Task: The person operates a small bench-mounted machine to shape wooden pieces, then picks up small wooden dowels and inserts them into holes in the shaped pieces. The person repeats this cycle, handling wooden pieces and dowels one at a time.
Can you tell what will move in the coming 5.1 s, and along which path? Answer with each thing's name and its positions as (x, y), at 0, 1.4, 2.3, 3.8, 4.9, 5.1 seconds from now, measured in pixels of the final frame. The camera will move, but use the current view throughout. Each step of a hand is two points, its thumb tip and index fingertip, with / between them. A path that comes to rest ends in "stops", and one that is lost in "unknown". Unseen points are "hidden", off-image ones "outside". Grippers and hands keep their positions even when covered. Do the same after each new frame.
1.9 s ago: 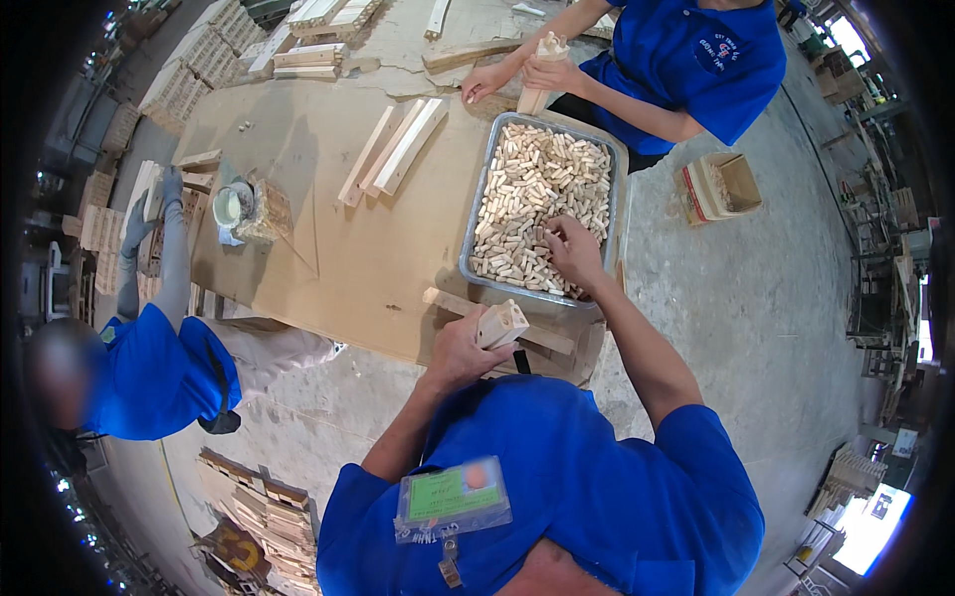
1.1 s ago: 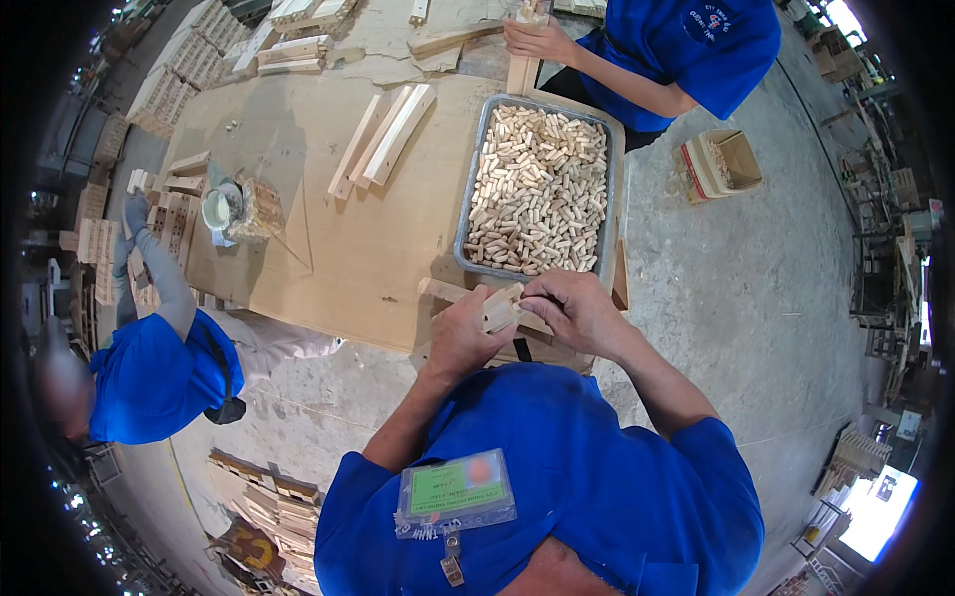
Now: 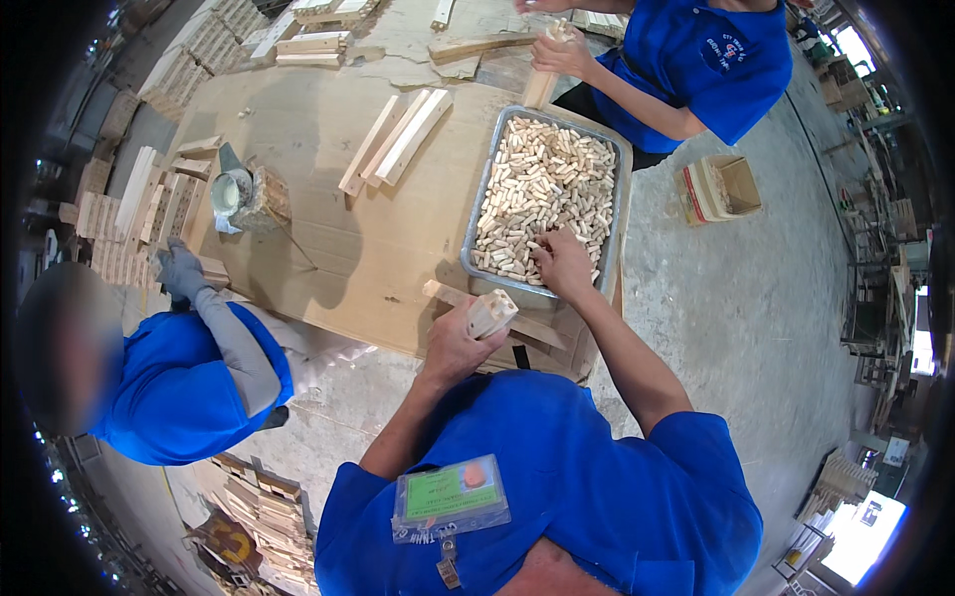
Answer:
pair of drilled wooden pieces: (485, 317) (502, 335) (486, 314) (474, 318) (573, 364) (578, 357)
long flat wooden stick: (510, 319) (510, 319) (510, 319) (509, 319) (747, 347) (723, 345)
small wooden dowel: (537, 246) (531, 315) hidden hidden hidden hidden
left hand: (505, 331)/(486, 306) (520, 350)/(505, 326) (506, 331)/(490, 304) (503, 330)/(485, 305) (593, 369)/(586, 344) (591, 368)/(586, 343)
right hand: (534, 252)/(538, 241) (537, 322)/(537, 311) (545, 278)/(539, 275) (542, 351)/(537, 319) (700, 439)/(708, 403) (700, 434)/(709, 399)

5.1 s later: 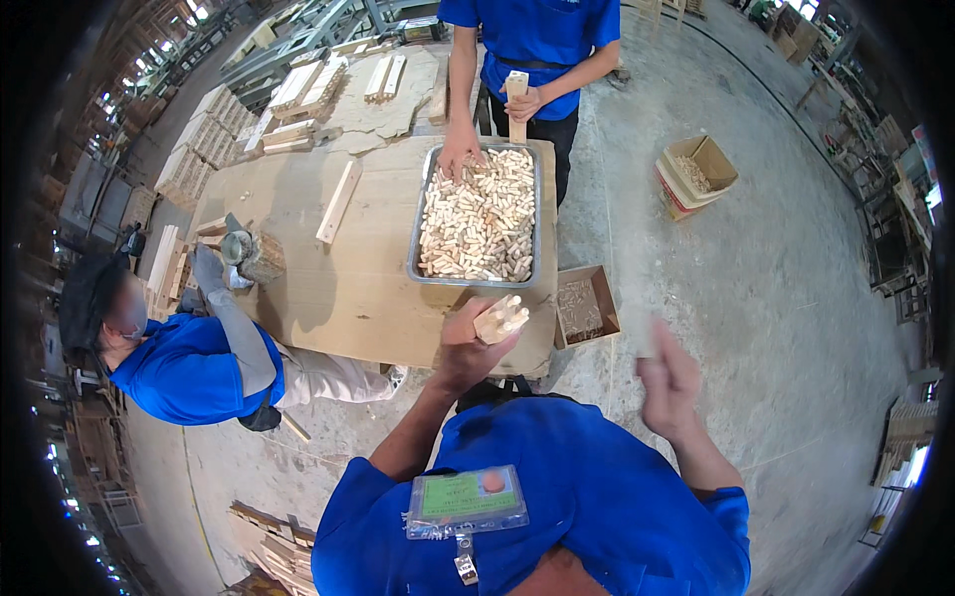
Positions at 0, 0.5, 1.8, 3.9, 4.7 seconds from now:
pair of drilled wooden pieces: (497, 322) (470, 308) (344, 295) (424, 319) (424, 315)
long flat wooden stick: (582, 243) (483, 259) (463, 333) (473, 333) (473, 333)
small wooden dowel: hidden hidden hidden (480, 252) (435, 279)
left hand: (515, 332)/(500, 306) (489, 315)/(470, 286) (327, 271)/(324, 265) (437, 325)/(427, 294) (438, 319)/(424, 288)
right hand: (632, 363)/(629, 323) (571, 362)/(569, 318) (511, 363)/(508, 338) (476, 257)/(478, 254) (449, 282)/(445, 274)

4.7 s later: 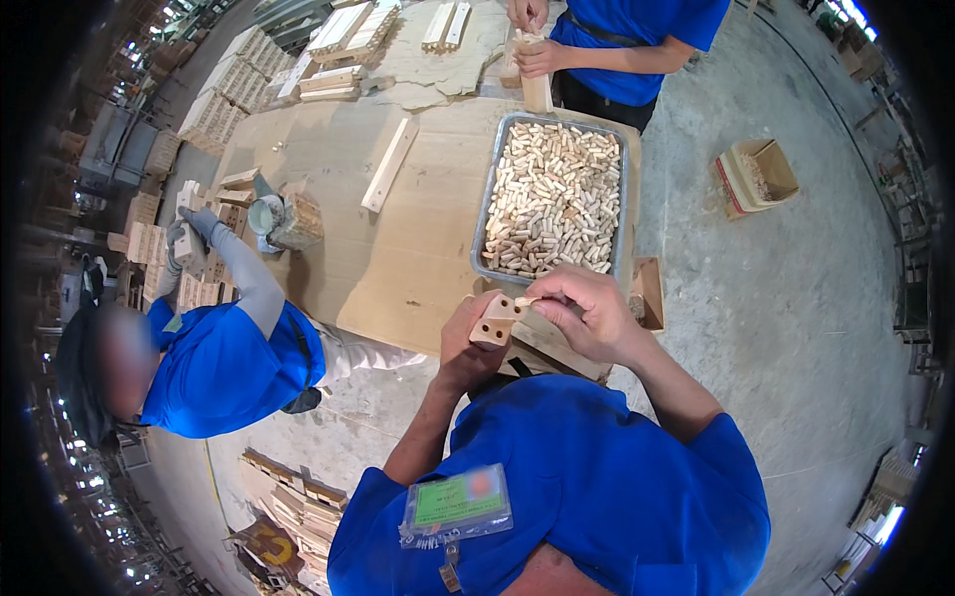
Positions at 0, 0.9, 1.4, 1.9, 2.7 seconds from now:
pair of drilled wooden pieces: (494, 323) (492, 353) (494, 333) stops
left hand: (508, 328)/(498, 293) (514, 366)/(515, 319) (502, 353)/(497, 316) (509, 338)/(499, 305) (510, 347)/(500, 308)
right hand: (540, 307)/(537, 298) (546, 330)/(547, 322) (553, 259)/(554, 253) (541, 308)/(536, 298) (553, 293)/(555, 290)

